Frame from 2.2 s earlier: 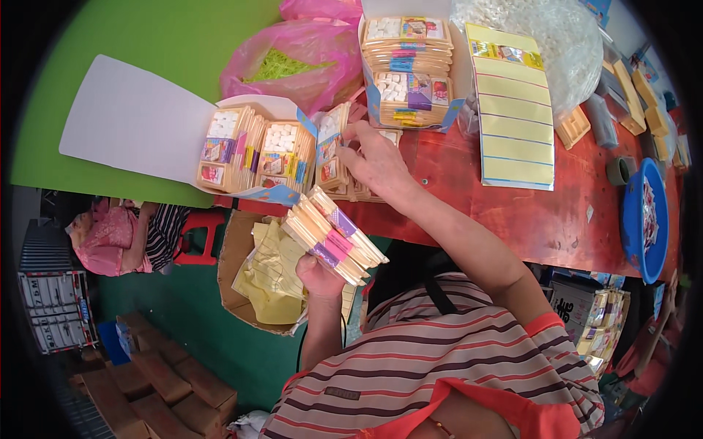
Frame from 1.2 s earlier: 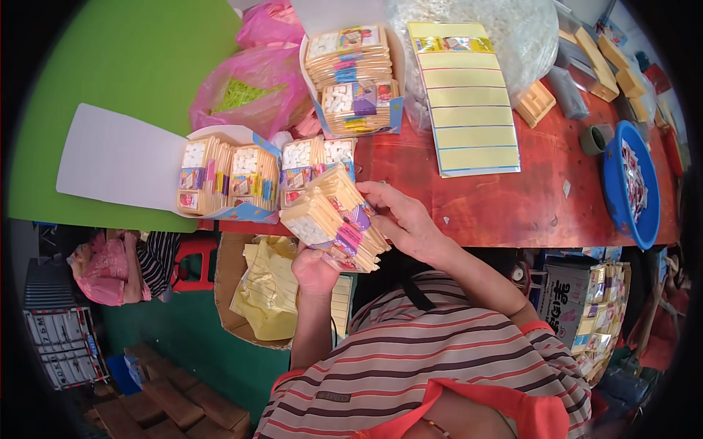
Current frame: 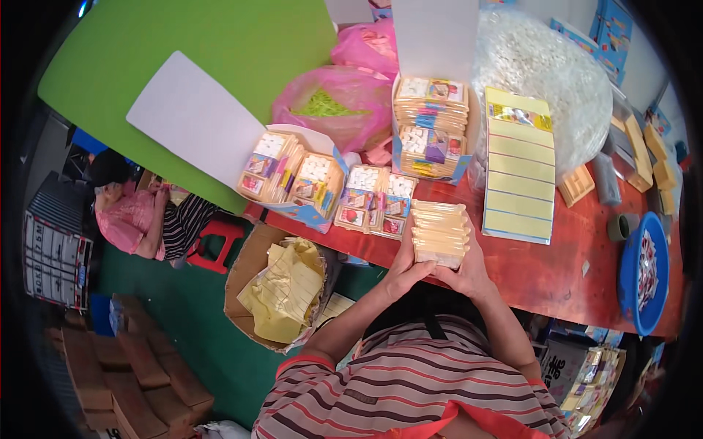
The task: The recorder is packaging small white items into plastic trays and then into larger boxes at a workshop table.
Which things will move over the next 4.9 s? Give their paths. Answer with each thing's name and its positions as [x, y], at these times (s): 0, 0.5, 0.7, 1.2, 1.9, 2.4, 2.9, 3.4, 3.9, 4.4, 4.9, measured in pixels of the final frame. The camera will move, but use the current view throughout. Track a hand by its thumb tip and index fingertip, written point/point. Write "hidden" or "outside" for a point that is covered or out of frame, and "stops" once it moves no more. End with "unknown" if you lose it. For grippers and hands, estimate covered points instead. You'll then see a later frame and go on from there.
stack of wrapped candy trays: [439, 233] [353, 204] [315, 178] [304, 170] [302, 164] [309, 153] [302, 162] [300, 155] [297, 156] [297, 158] [303, 160]
left hand: [433, 265]/[412, 214] [301, 216]/[291, 184] [300, 215]/[297, 193] [298, 213]/[291, 203] [296, 210]/[294, 202] [274, 162]/[273, 139] [271, 161]/[274, 145] [264, 177]/[256, 159] [291, 213]/[289, 202] [289, 207]/[289, 199] [272, 162]/[275, 147]
right hand: [429, 269]/[456, 208] [362, 195]/[348, 167] [317, 155]/[308, 157] [297, 138]/[298, 143] [303, 142]/[312, 137] [309, 147]/[310, 141] [301, 147]/[309, 147] [302, 136]/[307, 137] [293, 141]/[320, 139] [292, 148]/[329, 145] [296, 148]/[328, 145]

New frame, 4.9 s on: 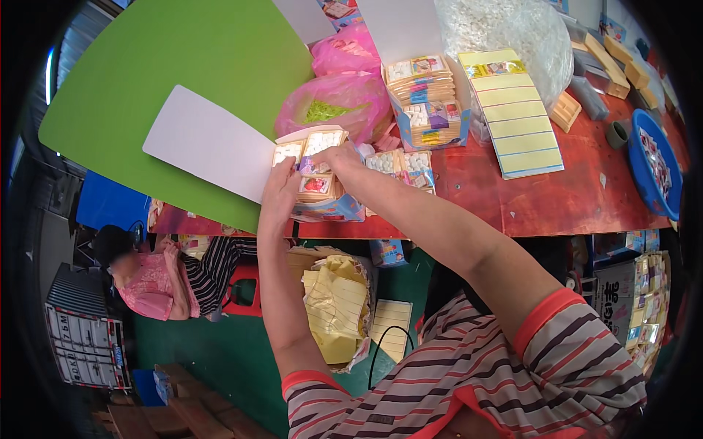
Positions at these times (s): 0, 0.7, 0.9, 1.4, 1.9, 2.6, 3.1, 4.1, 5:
wrapped candy tray with purple label: hidden hidden hidden hidden hidden [381, 183] [377, 178] [454, 204] [393, 191]
left hand: [294, 172]/[290, 160] [306, 167]/[300, 145] [311, 169]/[299, 145] [295, 189]/[294, 159] [309, 165]/[298, 143] [322, 164]/[302, 144] [397, 231]/[391, 208] [394, 216]/[389, 191] [390, 234]/[385, 227]
right hand: [310, 157]/[337, 150] [317, 155]/[317, 153] [341, 154]/[345, 139] [321, 183]/[310, 167] [319, 160]/[309, 146] [408, 176]/[414, 171] [379, 178]/[392, 161] [467, 195]/[463, 176] [483, 183]/[484, 157]

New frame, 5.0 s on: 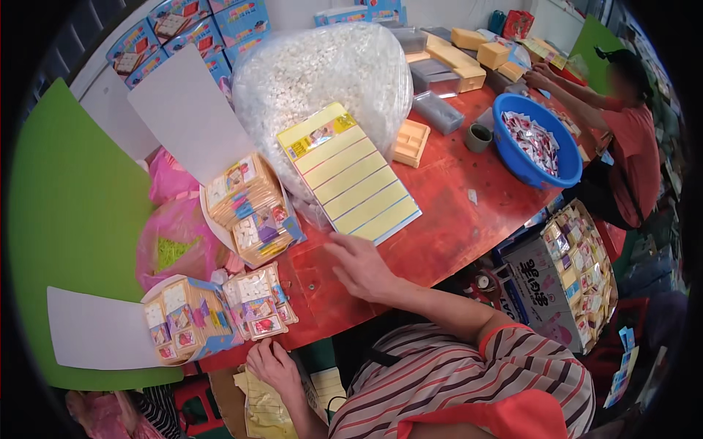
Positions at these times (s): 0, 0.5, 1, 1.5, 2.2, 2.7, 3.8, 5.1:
wrapped candy tray with purple label: [260, 304] [297, 289] [280, 293] [279, 296] [299, 295] stops
beige compartment tray: hidden hidden hidden hidden [462, 215] [467, 226] [464, 224] [470, 233]
beige compartment tray: hidden hidden hidden hidden hidden hidden [488, 205] [479, 179]
stack of empty beige trays: [410, 143] [410, 143] [422, 142] [439, 157] [445, 158] [443, 159] [436, 161] [436, 161]
left hand: [274, 345]/[268, 340] [343, 307]/[341, 298] [321, 303]/[316, 293] [321, 302]/[319, 293] [448, 230]/[451, 230] [446, 242]/[448, 242] [455, 256]/[455, 247] [424, 253]/[421, 235]
right hand: [338, 270]/[329, 246] [399, 186]/[403, 160] [428, 157]/[426, 154] [453, 164]/[455, 162] [473, 248]/[474, 240] [444, 184]/[445, 179] [501, 236]/[497, 229] [482, 199]/[477, 192]

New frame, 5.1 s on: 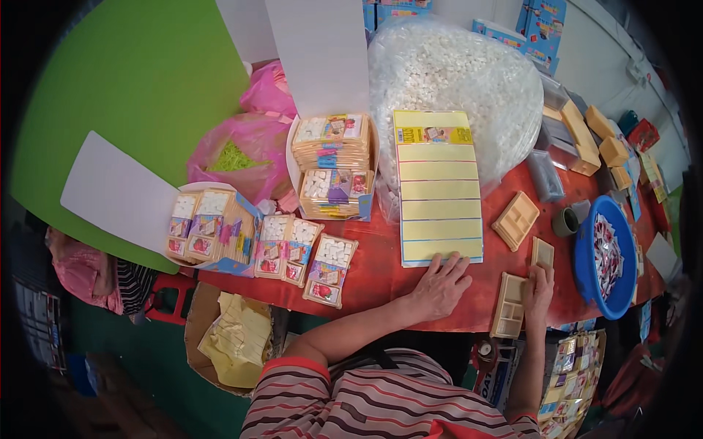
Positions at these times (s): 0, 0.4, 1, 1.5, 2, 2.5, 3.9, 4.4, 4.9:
beige compartment tray: [510, 306] [510, 306] [510, 306] [510, 306] [510, 306] [510, 306] [510, 306] [504, 292] [457, 201]
yellow label sheets: [438, 188] [438, 188] [438, 188] [433, 187] [440, 191] [434, 214] [446, 237] stops
left hand: [457, 294]/[465, 277] [458, 305]/[466, 288] [389, 300]/[392, 282] [419, 252]/[413, 220] [447, 204]/[446, 177] [436, 138]/[429, 131] [506, 221]/[516, 207] [499, 261]/[509, 239] [452, 210]/[449, 183]
right hand: [534, 277]/[533, 268] [535, 273]/[536, 265] [507, 253]/[508, 249] [462, 233]/[471, 206] [460, 150]/[459, 139] [490, 153]/[491, 143] [531, 206]/[534, 202] [513, 278]/[515, 272] [460, 155]/[459, 155]

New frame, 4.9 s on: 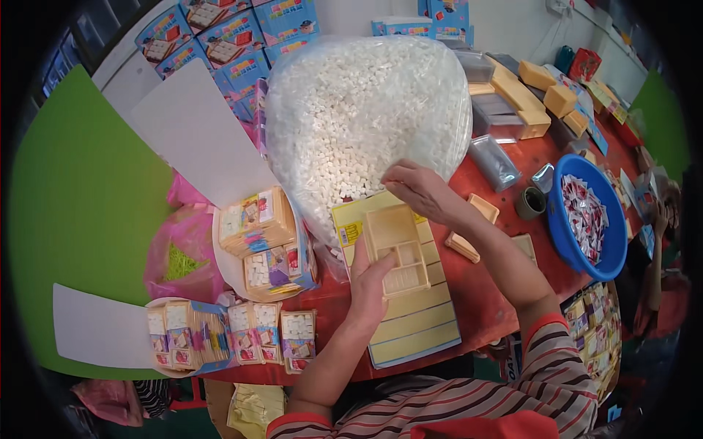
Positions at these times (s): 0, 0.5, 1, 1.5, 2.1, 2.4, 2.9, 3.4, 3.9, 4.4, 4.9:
beige compartment tray: [397, 250] [355, 193] [363, 191] [361, 194] [361, 198] [363, 202] [361, 209] [376, 221] [455, 285] [488, 317] [487, 314]
left hand: [397, 254]/[388, 223] [355, 194]/[339, 177] [362, 193]/[348, 170] [362, 196]/[347, 172] [358, 203]/[345, 178] [361, 203]/[348, 178] [358, 214]/[343, 186] [373, 225]/[359, 194] [448, 291]/[443, 252] [478, 324]/[465, 293] [478, 313]/[474, 279]
right hand: [392, 189]/[391, 187] [358, 141]/[351, 124] [354, 161]/[350, 158] [357, 170]/[347, 168] [373, 157]/[370, 154] [356, 174]/[352, 174] [378, 165]/[376, 164] [384, 182]/[376, 172] [469, 250]/[465, 230] [497, 290]/[494, 273] [499, 294]/[503, 273]

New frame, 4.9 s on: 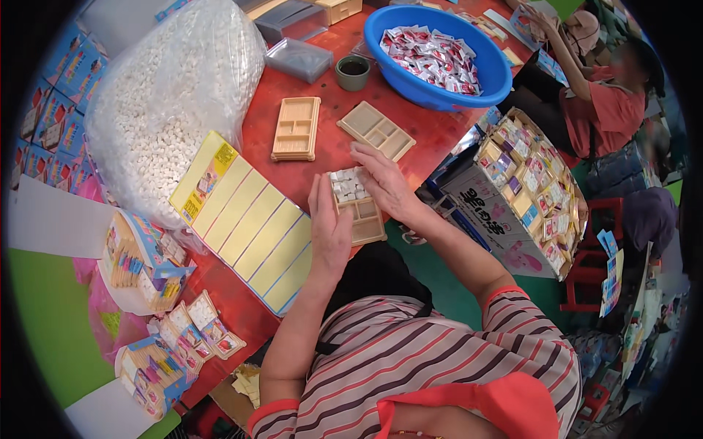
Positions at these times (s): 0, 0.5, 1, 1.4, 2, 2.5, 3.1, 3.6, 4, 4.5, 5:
beige compartment tray: [376, 132] [376, 132] [371, 128] [375, 123] [243, 162] [195, 196] [191, 175] [193, 185] [196, 183] [200, 183] [202, 186]
left hand: [344, 210]/[323, 179] [357, 208]/[345, 173] [384, 218]/[369, 173] [390, 217]/[373, 170] [261, 169]/[251, 146] [179, 198]/[187, 177] [175, 169]/[172, 159] [182, 188]/[180, 176] [186, 182]/[179, 169] [191, 185]/[185, 173] [196, 186]/[191, 172]
right hand: [362, 178]/[353, 156] [369, 202]/[362, 172] [380, 158]/[387, 129] [386, 149]/[392, 118] [275, 205]/[263, 163] [175, 154]/[163, 145] [166, 161]/[159, 165] [194, 151]/[190, 148] [175, 161]/[170, 161] [196, 144]/[197, 141] [175, 165]/[175, 163]

